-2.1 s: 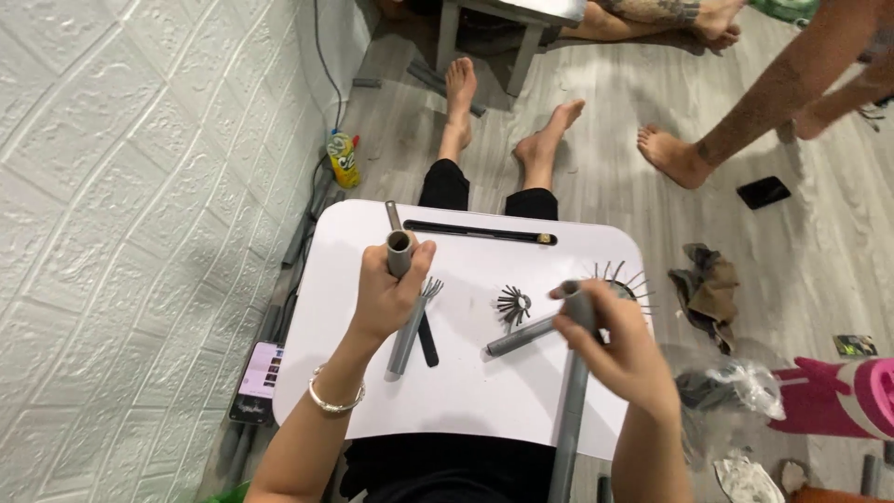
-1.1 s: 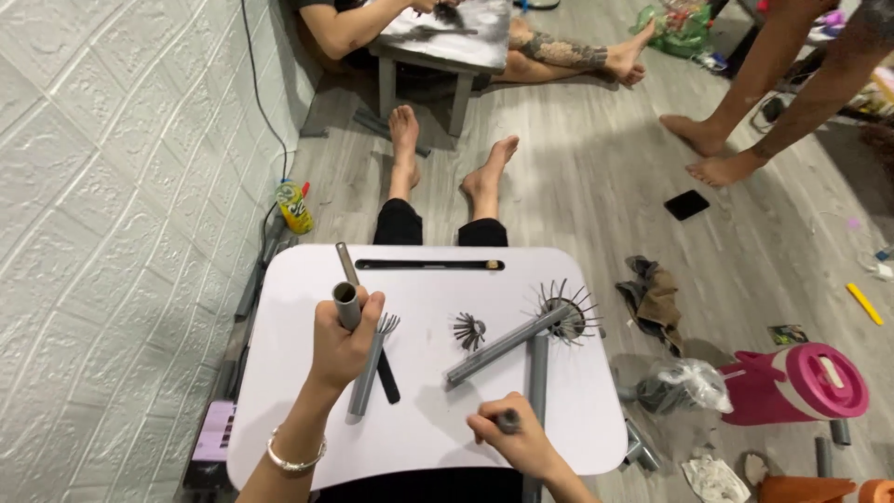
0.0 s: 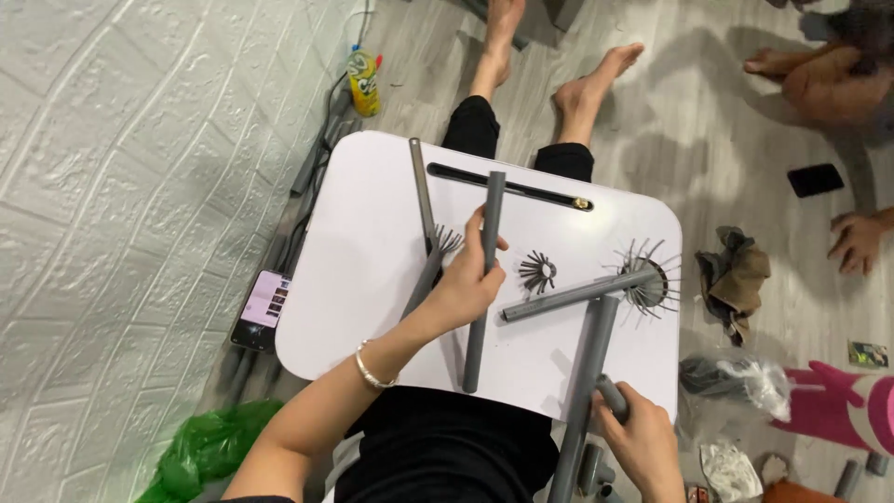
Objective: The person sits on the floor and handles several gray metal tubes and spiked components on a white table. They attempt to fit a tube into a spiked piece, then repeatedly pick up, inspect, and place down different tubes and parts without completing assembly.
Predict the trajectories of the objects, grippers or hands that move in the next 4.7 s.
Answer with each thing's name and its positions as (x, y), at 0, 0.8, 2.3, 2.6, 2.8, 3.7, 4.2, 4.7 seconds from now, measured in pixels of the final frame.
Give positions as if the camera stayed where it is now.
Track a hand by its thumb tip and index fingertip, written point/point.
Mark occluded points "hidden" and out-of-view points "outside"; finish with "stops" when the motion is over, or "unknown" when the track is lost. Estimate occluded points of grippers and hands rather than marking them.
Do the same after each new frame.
short gray tube with slit end: (613, 398) (583, 298) hidden (628, 330) (611, 355) (618, 303) (595, 338) (576, 342)
long thick gray tube: (584, 398) (530, 290) (494, 273) (503, 279) (504, 284) (513, 284) (513, 284) (504, 284)
left hand: (494, 270)/(486, 201) (503, 349)/(510, 342) (487, 343)/(491, 330) (488, 350)/(493, 335) (484, 353)/(488, 339) (488, 340)/(495, 333) (489, 342)/(495, 335) (508, 373)/(510, 336)
right hand: (598, 400)/(605, 418) (559, 300)/(583, 310) unknown

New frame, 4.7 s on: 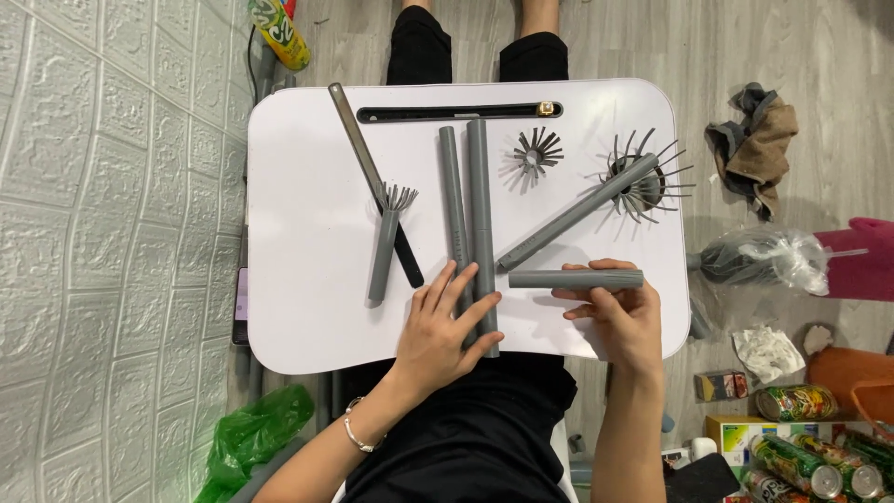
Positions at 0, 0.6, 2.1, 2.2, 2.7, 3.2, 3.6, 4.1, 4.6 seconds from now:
short gray tube with slit end: (576, 279) (606, 232) (605, 268) (610, 285) (569, 259) (560, 224) (576, 252) (601, 275) (609, 281)
right hand: (597, 288)/(595, 263) (582, 253)/(565, 246) (621, 297)/(626, 259) (639, 300)/(625, 270) (596, 261)/(598, 223) (564, 239)/(547, 222) (586, 267)/(592, 242) (647, 276)/(621, 254) (583, 264)/(579, 195)

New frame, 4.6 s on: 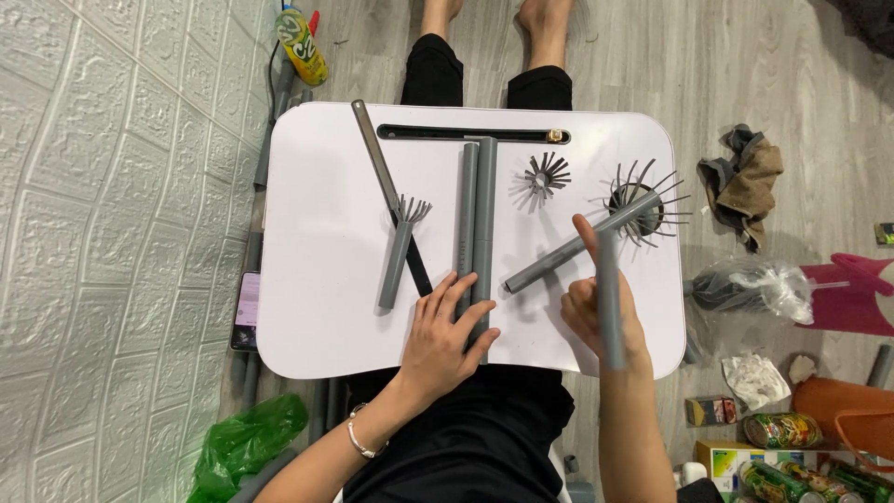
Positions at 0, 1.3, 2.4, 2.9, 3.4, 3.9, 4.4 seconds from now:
short gray tube with slit end: (609, 298) (555, 295) hidden hidden (884, 207) (662, 191) (665, 196)
medium gray tube: (581, 242) (581, 242) (581, 242) (598, 262) (552, 260) (542, 255) (540, 254)
left hand: (499, 330)/(493, 303) (495, 327)/(494, 304) (494, 325)/(495, 301) (544, 314)/(559, 296) (512, 327)/(531, 297) stops
right hand: (585, 279)/(582, 215) (563, 317)/(539, 295) unknown

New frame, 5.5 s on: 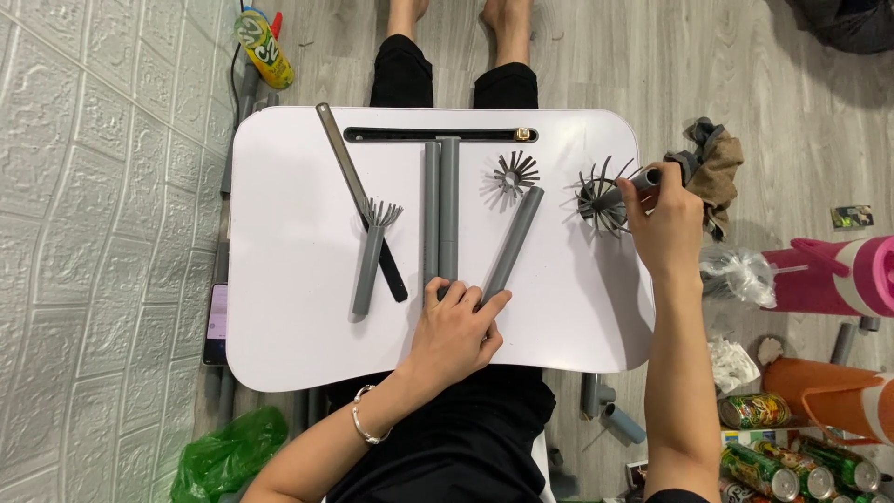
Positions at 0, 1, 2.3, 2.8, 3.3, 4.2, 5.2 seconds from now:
short gray tube with slit end: (624, 193) (628, 193) (696, 202) (685, 180) (665, 172) (677, 169) (665, 180)
right hand: (619, 179)/(646, 176) (618, 182)/(640, 183) (720, 184)/(725, 191) (693, 160)/(709, 170) (645, 166)/(667, 175) (653, 167)/(674, 156) (637, 177)/(659, 163)

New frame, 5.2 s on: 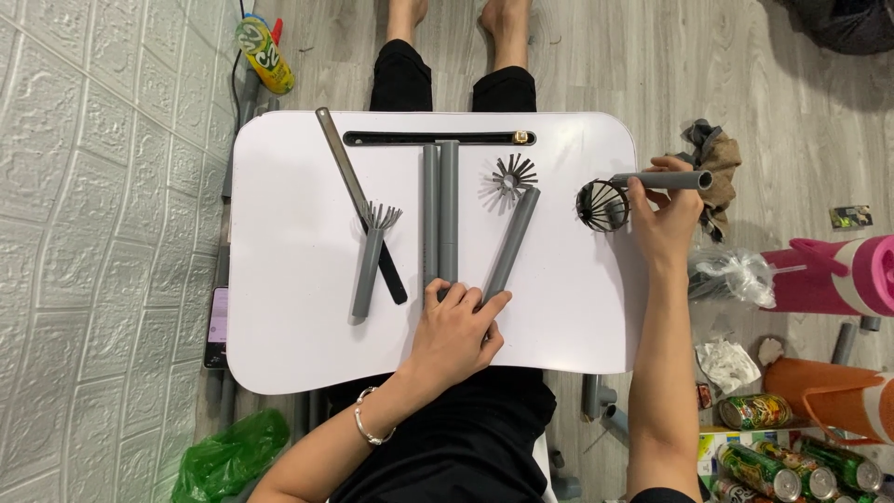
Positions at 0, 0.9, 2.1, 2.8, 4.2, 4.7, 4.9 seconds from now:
short gray tube with slit end: (662, 180) (667, 177) (600, 235) stops
medium gray tube: (507, 253) (507, 253) (507, 253) (558, 280) (561, 246) (526, 233) (526, 233)
left hand: (489, 323)/(507, 297) (490, 323)/(507, 296) (492, 322)/(508, 296) (495, 351)/(533, 332) (426, 314)/(431, 305) (433, 315)/(426, 317) (427, 310)/(422, 304)
right hand: (634, 178)/(656, 163) (640, 162)/(649, 165) (613, 251)/(661, 200) (553, 306)/(542, 270) (560, 274)/(596, 230) (439, 254)/(469, 231) (454, 248)/(471, 237)

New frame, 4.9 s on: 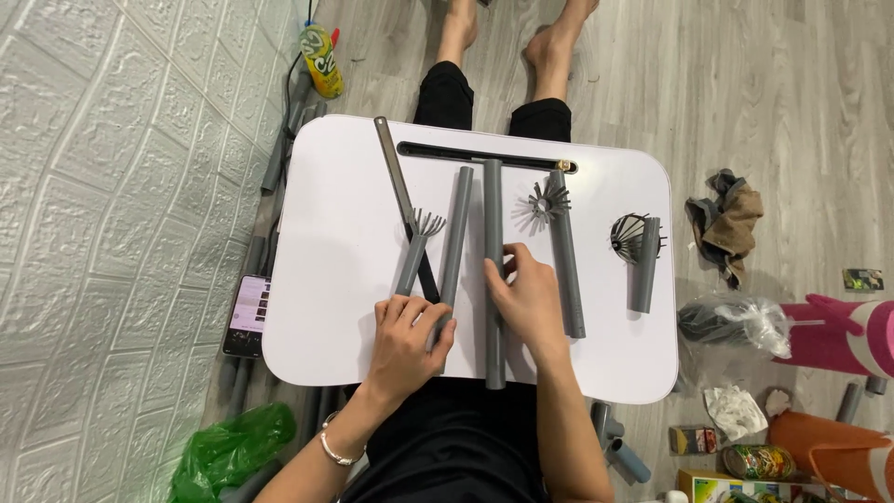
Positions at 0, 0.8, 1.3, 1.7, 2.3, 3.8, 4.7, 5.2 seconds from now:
long thick gray tube: (493, 274) (607, 310) (598, 282) (688, 235) (709, 252) (485, 296) (637, 272) (630, 298)
right hand: (487, 264)/(503, 256) (583, 273)/(600, 205) (614, 274)/(575, 272) (637, 259)/(742, 240) (688, 307)/(683, 291) (472, 294)/(496, 312) (631, 304)/(628, 269) (597, 331)/(682, 293)

